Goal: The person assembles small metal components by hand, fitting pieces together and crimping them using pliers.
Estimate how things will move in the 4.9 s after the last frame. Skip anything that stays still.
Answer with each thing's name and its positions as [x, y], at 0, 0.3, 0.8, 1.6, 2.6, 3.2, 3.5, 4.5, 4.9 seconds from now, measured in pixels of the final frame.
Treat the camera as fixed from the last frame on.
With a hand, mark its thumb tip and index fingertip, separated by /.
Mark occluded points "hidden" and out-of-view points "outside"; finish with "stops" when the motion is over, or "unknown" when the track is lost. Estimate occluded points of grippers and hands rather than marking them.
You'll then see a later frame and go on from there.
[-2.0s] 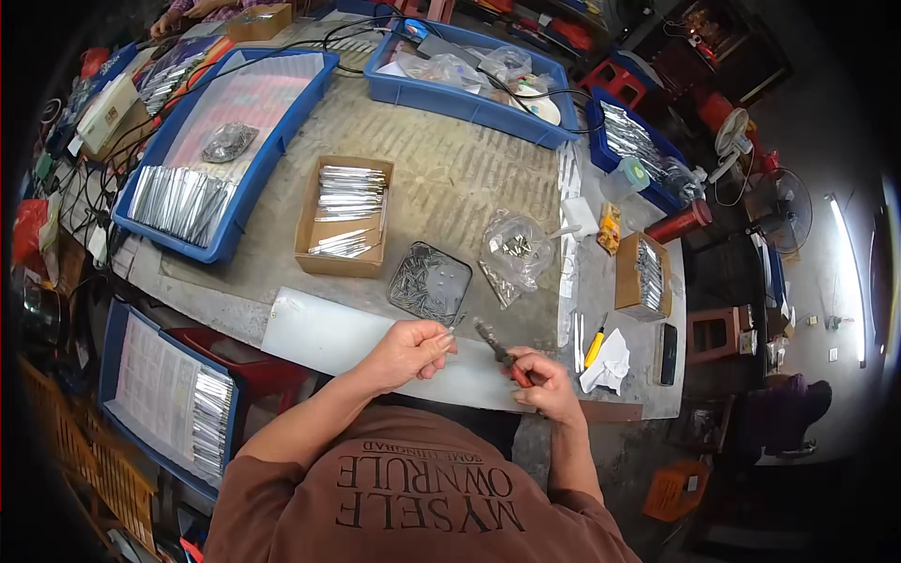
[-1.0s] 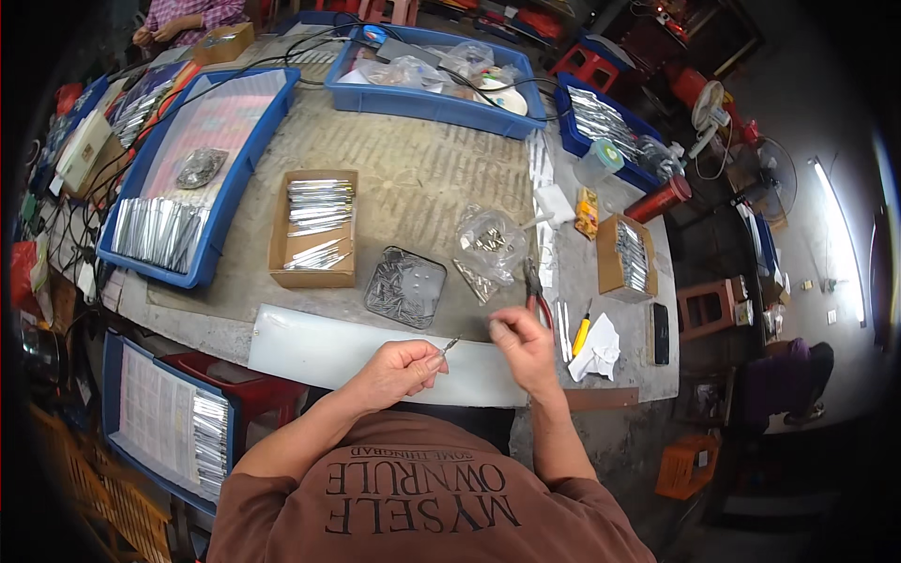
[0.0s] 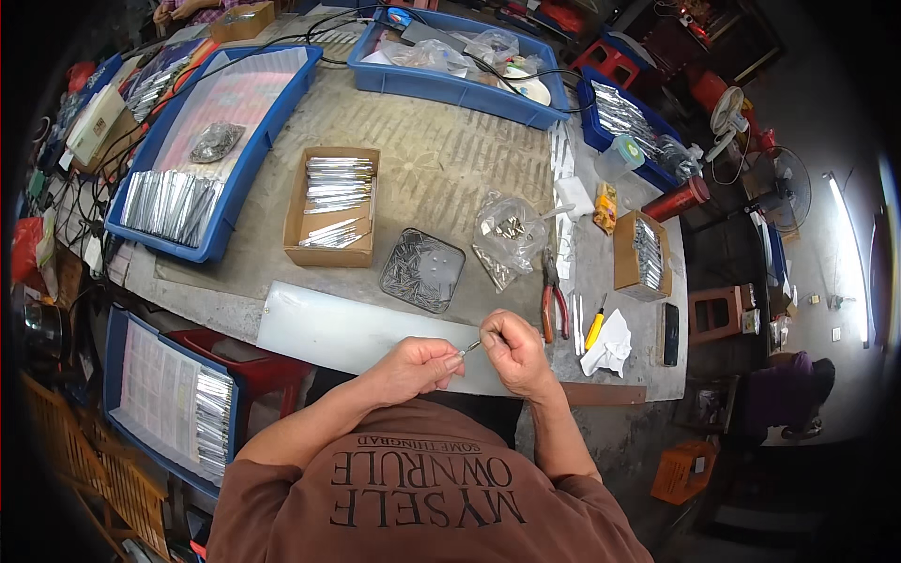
slim silver metal rod: [463, 352] [463, 349] [316, 325] [212, 418] hidden hidden hidden hidden hidden
slim silver metal rod: hidden hidden hidden hidden hidden hidden hidden [361, 296] [380, 337]
right hand: [490, 338]/[491, 336] [487, 335]/[490, 333] [499, 317]/[498, 311] [491, 315]/[492, 312] [495, 314]/[496, 313] [482, 322]/[484, 319] [479, 322]/[481, 319] [475, 311]/[476, 308] [446, 284]/[448, 281]

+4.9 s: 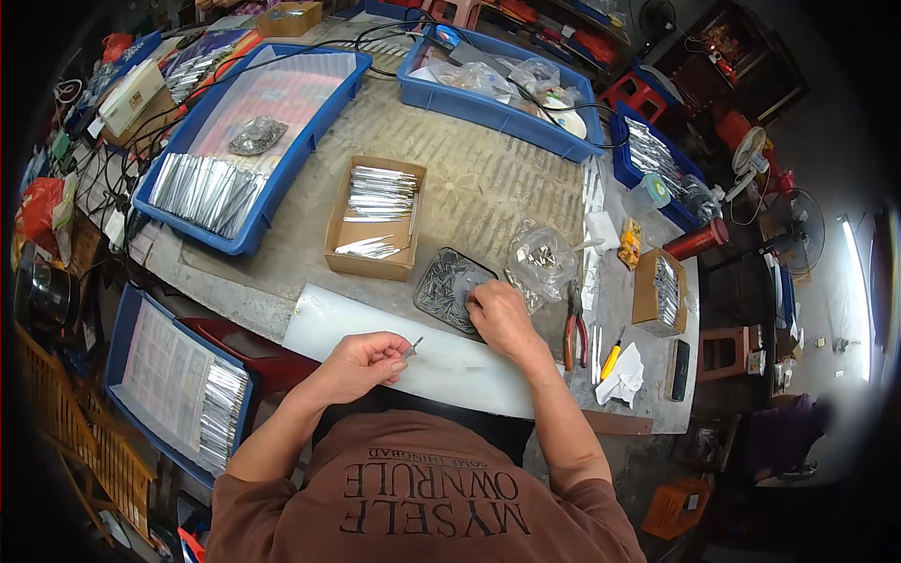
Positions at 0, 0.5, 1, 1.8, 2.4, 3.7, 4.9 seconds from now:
slim silver metal rod: [410, 350] [418, 347] [427, 343] [437, 341] [448, 339] [446, 327] [452, 341]
thin dark metal pin: hidden hidden [468, 300] [457, 333] [460, 338] hidden hidden
left hand: [404, 363]/[411, 355] [412, 362]/[418, 355] [422, 357]/[428, 348] [430, 350]/[437, 343] [438, 347]/[444, 340] [447, 337]/[449, 331] [454, 349]/[458, 344]
right hand: [476, 304]/[477, 302] [480, 302]/[474, 297] [473, 307]/[474, 299] [471, 336]/[465, 319] [481, 339]/[464, 327] [555, 269]/[551, 268] [547, 256]/[543, 254]

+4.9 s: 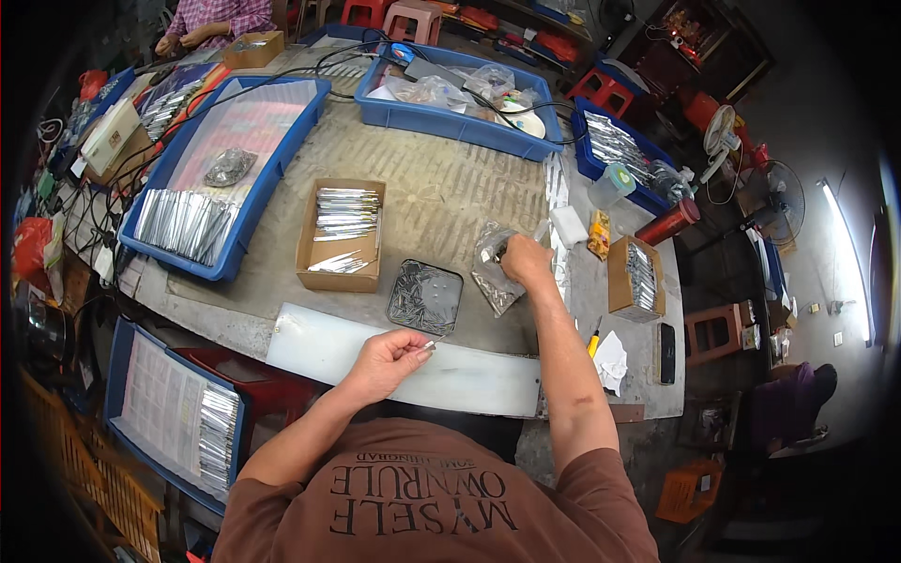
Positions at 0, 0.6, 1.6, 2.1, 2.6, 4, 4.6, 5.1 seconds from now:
slim silver metal rod: [425, 346] [421, 346] [433, 355] [431, 358] [434, 362] [448, 354] stops
small metal clip tip: hidden [518, 245] [468, 336] [461, 345] [451, 351] stops
left hand: [428, 354]/[432, 349] [424, 354]/[427, 347] [432, 362]/[434, 355] [432, 365]/[433, 360] [434, 367]/[435, 362] [445, 356]/[450, 360] [451, 361]/[451, 358] [450, 364]/[451, 366]
right hand: [516, 256]/[512, 255] [520, 250]/[523, 249] [467, 343]/[468, 332] [467, 346]/[466, 336] [459, 356]/[455, 342] [456, 344]/[460, 343] stops

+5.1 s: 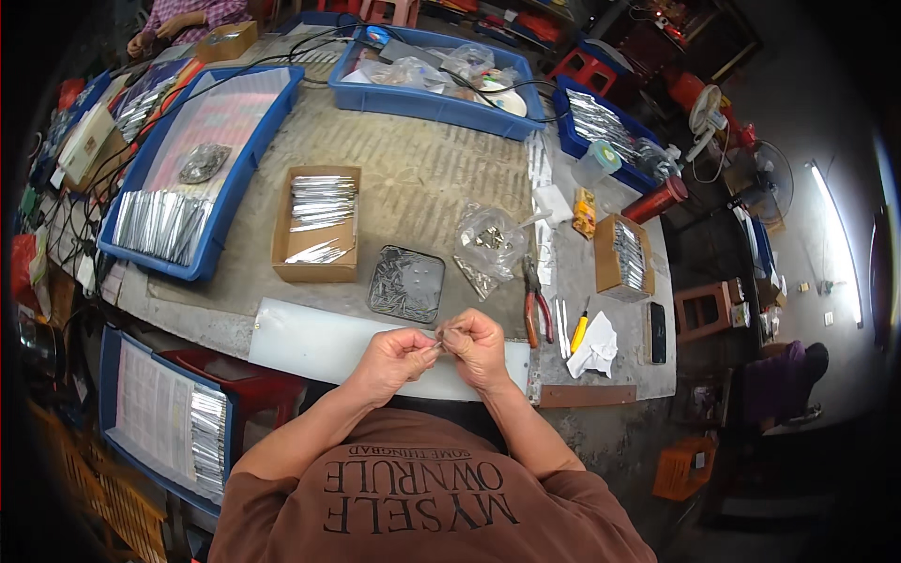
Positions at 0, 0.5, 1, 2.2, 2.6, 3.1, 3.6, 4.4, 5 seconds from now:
red-handled pliers: [535, 296] [532, 290] [547, 291] [473, 356] [470, 356] [468, 358] [467, 358] [466, 352] [470, 365]
slim silver metal rod: [434, 345] [417, 334] [416, 333] [431, 337] [433, 337] [431, 338] [430, 336] [430, 329] [431, 350]
small metal clip tip: [439, 338] [426, 326] [423, 326] [442, 329] [440, 329] [440, 331] [439, 331] [439, 324] [439, 342]
left hand: [434, 352]/[436, 354] [417, 343]/[419, 341] [413, 345]/[416, 343] [434, 343]/[436, 345] [430, 342]/[440, 353] [431, 346]/[432, 352] [429, 346]/[428, 354] [428, 339]/[430, 345] [429, 356]/[430, 368]
right hand: [446, 334]/[450, 333] [522, 310]/[539, 294] [552, 313]/[554, 305] [500, 401]/[485, 376] [491, 399]/[483, 378] [486, 399]/[478, 378] [482, 398]/[477, 378] [480, 395]/[478, 374] [489, 404]/[486, 383]

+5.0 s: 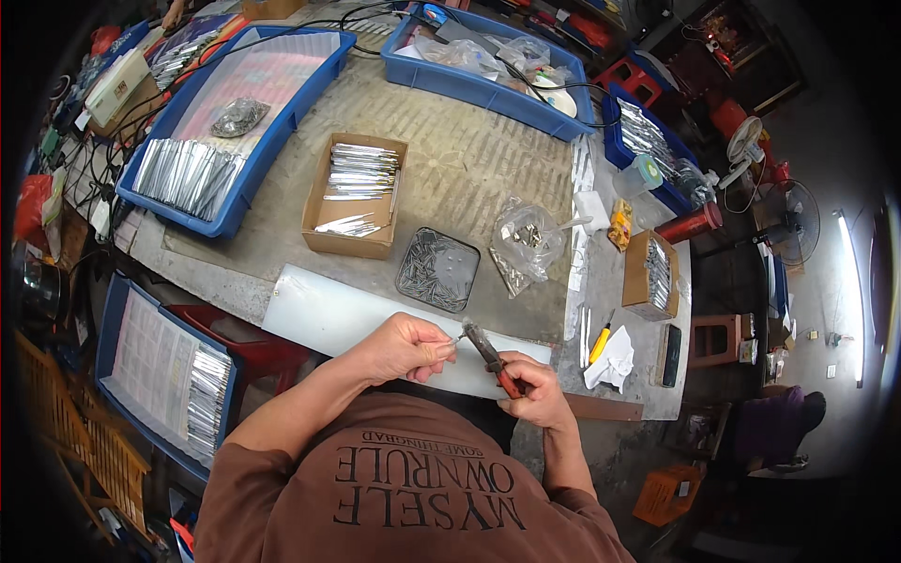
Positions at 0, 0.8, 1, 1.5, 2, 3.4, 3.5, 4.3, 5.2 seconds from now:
slim silver metal rod: [455, 341] [456, 353] [457, 349] [458, 334] [456, 325] [458, 321] [458, 321] [455, 343] [457, 331]
left hand: [453, 346]/[452, 358] [451, 358]/[450, 378] [457, 355]/[453, 372] [455, 344]/[454, 340] [450, 331]/[441, 334] [444, 330]/[443, 330] [443, 330]/[442, 330] [449, 349]/[450, 358] [455, 338]/[455, 340]

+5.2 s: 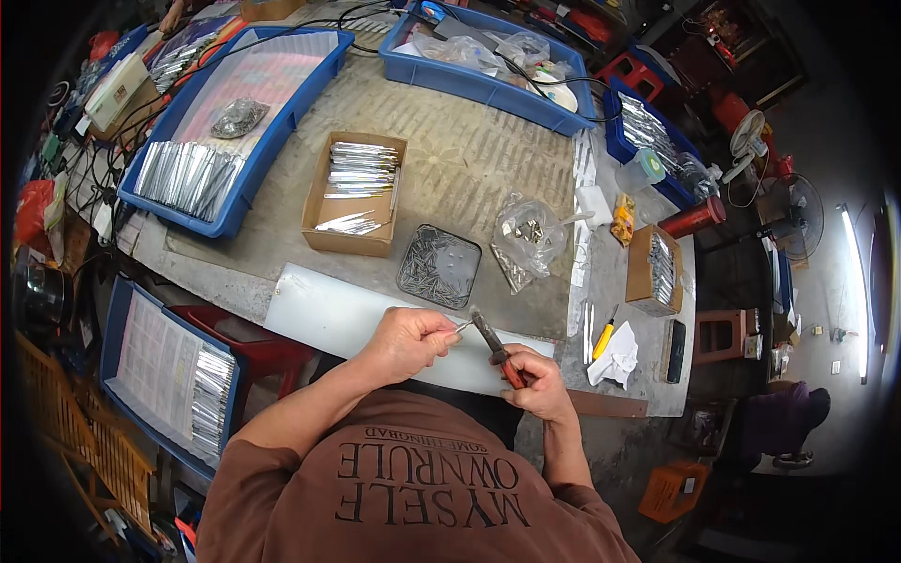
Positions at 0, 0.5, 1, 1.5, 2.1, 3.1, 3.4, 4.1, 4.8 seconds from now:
red-handled pliers: [498, 350] [498, 348] [519, 340] [563, 290] stops
slim silver metal rod: [459, 328] [458, 326] [443, 307] [456, 326] [469, 343] [467, 347] [466, 348] [391, 342] [197, 412]
small metal clip tip: [469, 322] [470, 320] [449, 301] [471, 316] [485, 335] [486, 339] [479, 341] [403, 337] hidden
left hand: [456, 335]/[457, 337] [456, 334]/[455, 332] [443, 311]/[447, 318] [457, 337]/[461, 338] [464, 352]/[468, 351] [465, 354]/[471, 354] [464, 356]/[469, 359] [377, 352]/[383, 343] [191, 413]/[187, 414]
right hand: [508, 398]/[506, 375] [507, 395]/[506, 376] [525, 386]/[521, 368] [552, 310]/[564, 308] [494, 335]/[495, 331] [494, 333]/[492, 331] [478, 346]/[479, 342] [499, 323]/[492, 320] [506, 316]/[503, 314]

